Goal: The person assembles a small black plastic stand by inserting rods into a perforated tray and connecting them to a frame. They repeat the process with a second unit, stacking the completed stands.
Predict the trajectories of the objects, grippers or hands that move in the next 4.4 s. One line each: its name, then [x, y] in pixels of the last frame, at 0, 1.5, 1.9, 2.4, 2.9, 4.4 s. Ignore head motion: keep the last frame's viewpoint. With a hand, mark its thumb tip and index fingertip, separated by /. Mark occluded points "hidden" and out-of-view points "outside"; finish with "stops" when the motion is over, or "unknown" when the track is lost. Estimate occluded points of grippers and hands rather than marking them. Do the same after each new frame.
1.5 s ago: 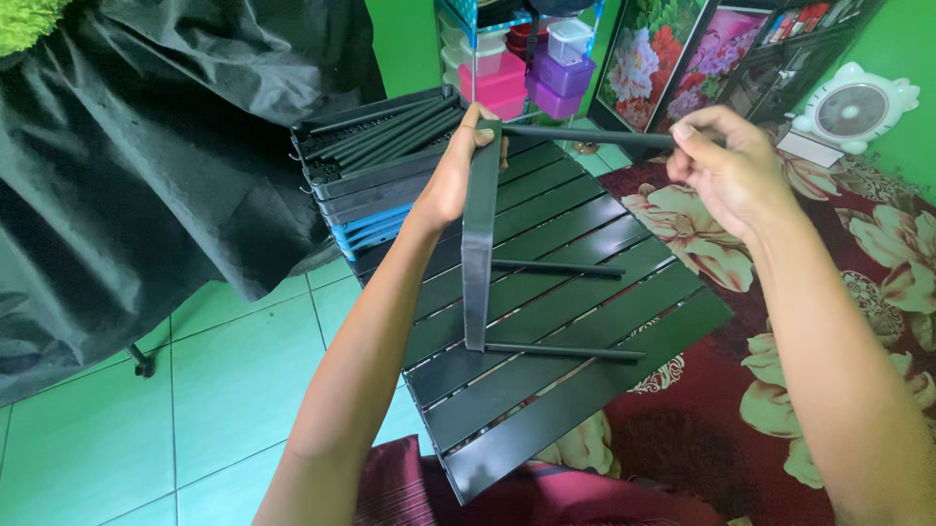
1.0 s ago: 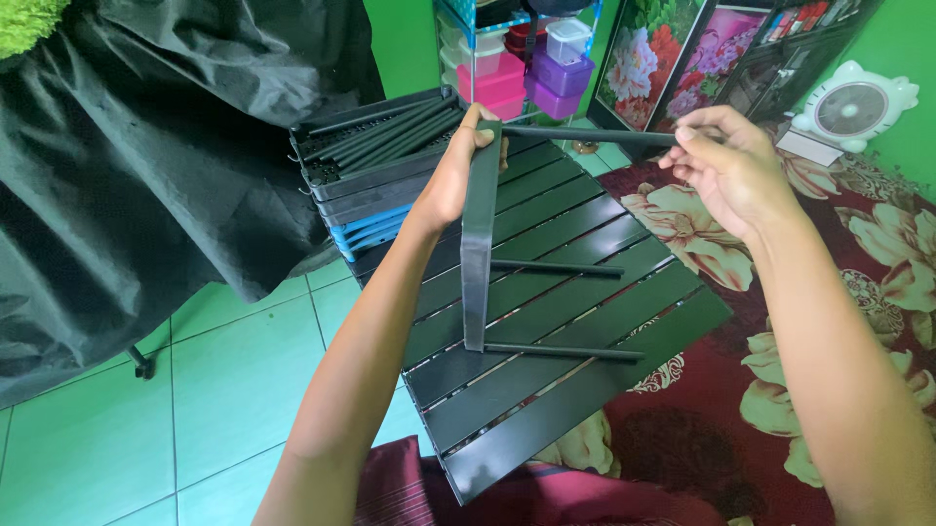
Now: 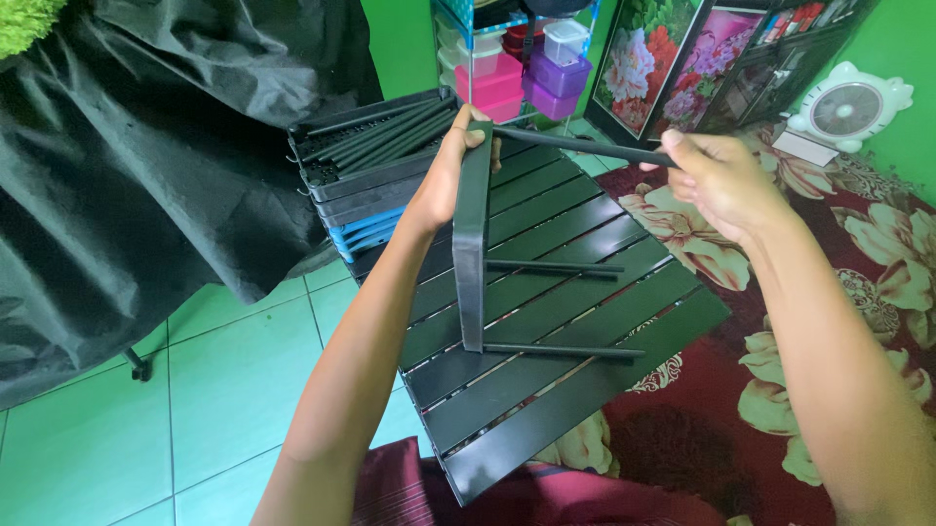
black rod: [592, 146] [600, 138] [598, 141] [604, 119] [522, 114] hidden
left hand: [477, 134]/[490, 136] [480, 136]/[494, 135] [480, 135]/[491, 138] [476, 129]/[492, 115] [415, 118]/[425, 104] [380, 194]/[373, 179]
right hand: [665, 134]/[645, 162] [682, 108]/[666, 133] [674, 122]/[659, 136] [701, 111]/[696, 123] [615, 97]/[610, 107] [537, 143]/[526, 131]

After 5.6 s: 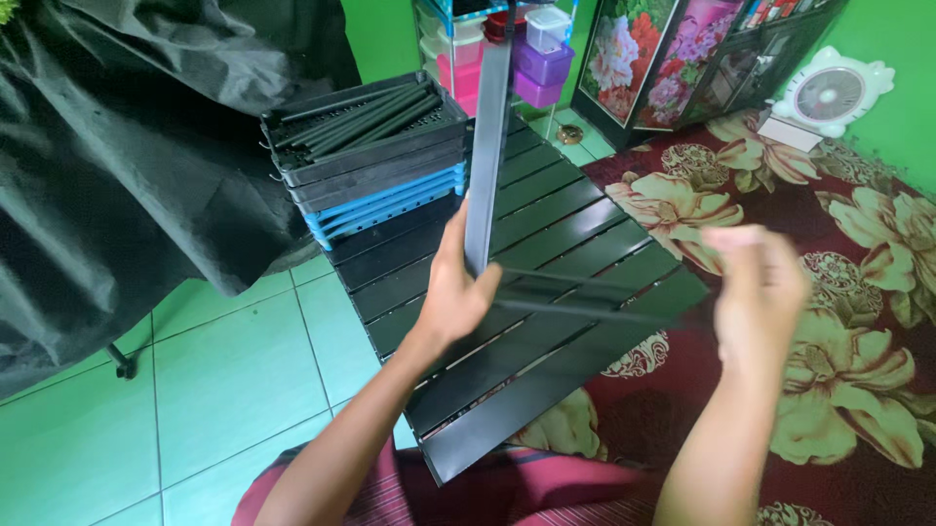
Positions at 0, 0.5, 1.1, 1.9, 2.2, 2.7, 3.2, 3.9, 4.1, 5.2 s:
black perforated plastic tray: [487, 161] [511, 184] [486, 211] [467, 180] [467, 182] [469, 182] stops
black rod: [570, 282] [643, 248] [647, 191] [603, 157] [598, 147] [592, 160] [593, 174] stops
left hand: [492, 264]/[466, 192] [512, 154]/[515, 158] [423, 120]/[464, 147] [469, 141]/[435, 92] [461, 135]/[473, 98] [468, 136]/[489, 109] [479, 135]/[501, 127] stops
right hand: [737, 233]/[718, 234] [600, 301]/[609, 257] [515, 286]/[517, 262] [463, 217]/[472, 215] [473, 209]/[471, 200] [626, 156]/[645, 170] [609, 162]/[655, 199] [598, 185]/[630, 181] [634, 146]/[660, 199] [608, 167]/[636, 213]

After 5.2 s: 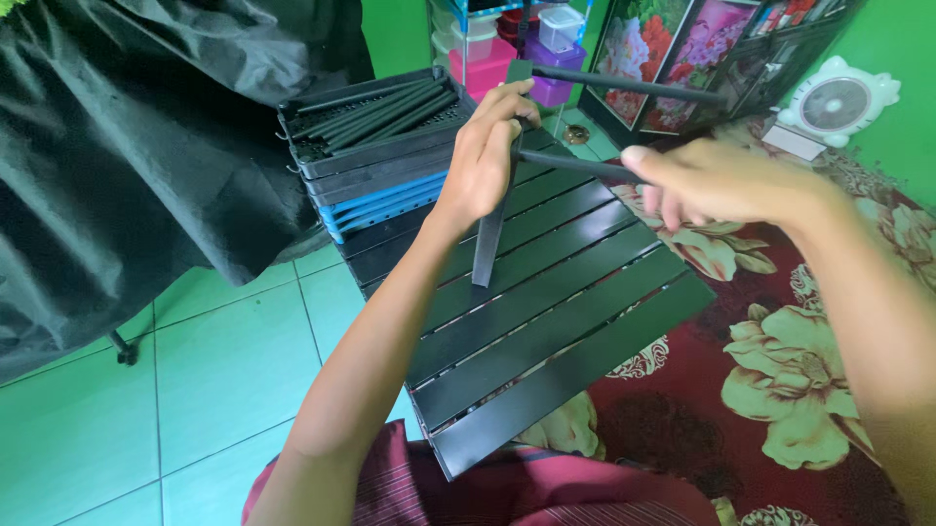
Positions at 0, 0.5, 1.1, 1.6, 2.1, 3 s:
black rod: [622, 172] [625, 167] [637, 187] [631, 174] [625, 177] [639, 175]
left hand: [510, 126]/[531, 122] [506, 124]/[527, 118] [514, 131]/[530, 85] stops
right hand: [640, 164]/[664, 212] [612, 176]/[667, 173] [671, 189]/[674, 237] [642, 188]/[692, 189] [699, 183]/[696, 224] [703, 187]/[698, 193]

